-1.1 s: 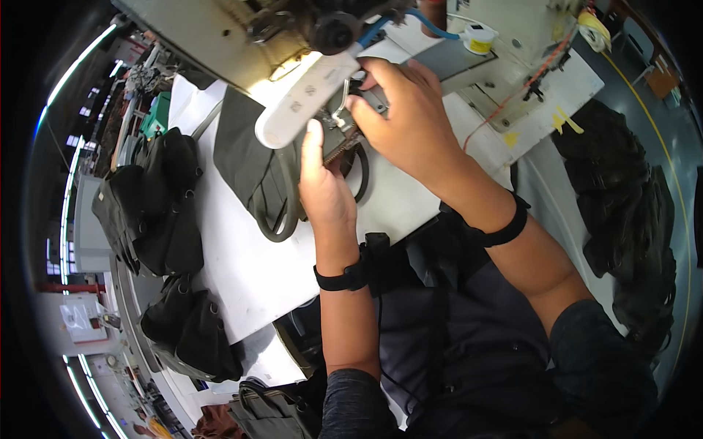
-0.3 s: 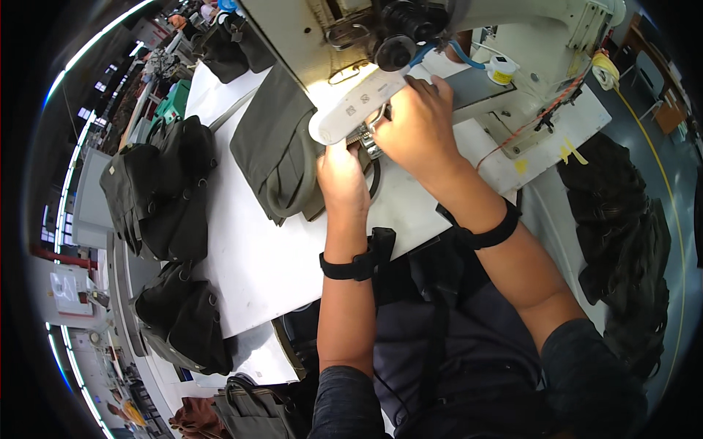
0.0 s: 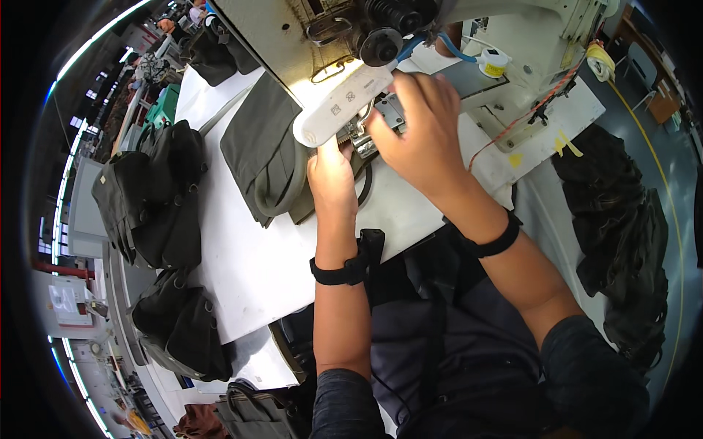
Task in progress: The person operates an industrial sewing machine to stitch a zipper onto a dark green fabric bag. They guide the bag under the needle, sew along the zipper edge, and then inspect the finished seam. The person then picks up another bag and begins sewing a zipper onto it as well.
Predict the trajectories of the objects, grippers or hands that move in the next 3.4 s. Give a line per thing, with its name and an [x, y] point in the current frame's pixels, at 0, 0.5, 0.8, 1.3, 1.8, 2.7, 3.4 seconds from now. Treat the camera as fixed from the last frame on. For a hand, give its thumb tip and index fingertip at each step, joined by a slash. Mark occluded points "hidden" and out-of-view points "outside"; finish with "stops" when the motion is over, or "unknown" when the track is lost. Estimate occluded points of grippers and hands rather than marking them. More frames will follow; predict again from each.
dark green fabric bag with handles and zipper: [272, 143] [280, 150] [271, 151] [269, 150] [271, 149] [264, 137] [278, 129]
left hand: [319, 117]/[334, 109] [317, 107]/[344, 120] [304, 99]/[339, 107] [292, 94]/[324, 75] [294, 106]/[318, 78] [286, 124]/[315, 93] [316, 96]/[353, 91]
right hand: [375, 109]/[386, 85] [382, 125]/[384, 109] [377, 110]/[373, 93] [364, 102]/[368, 95] [370, 83]/[380, 89] [376, 101]/[383, 98] [373, 90]/[373, 83]

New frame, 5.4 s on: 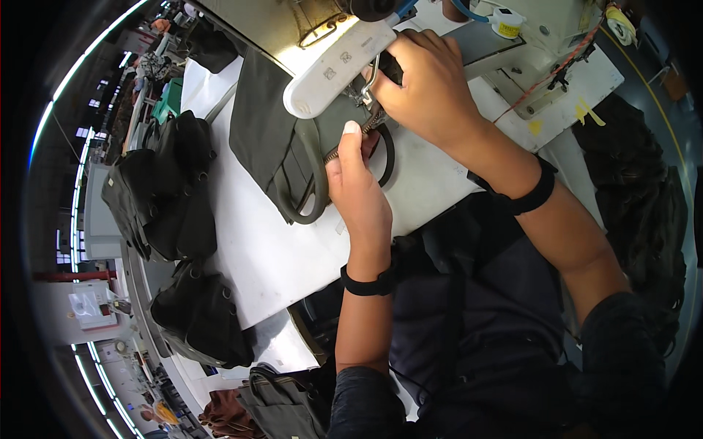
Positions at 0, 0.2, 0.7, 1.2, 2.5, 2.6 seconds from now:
dark green fabric bag with handles and zipper: [288, 134] [287, 137] [296, 138] [295, 135] [284, 101] [282, 101]
left hand: [342, 125]/[362, 131] [324, 115]/[341, 97] [318, 122]/[331, 103] [324, 124]/[341, 106] [329, 126]/[324, 136] [325, 131]/[319, 138]

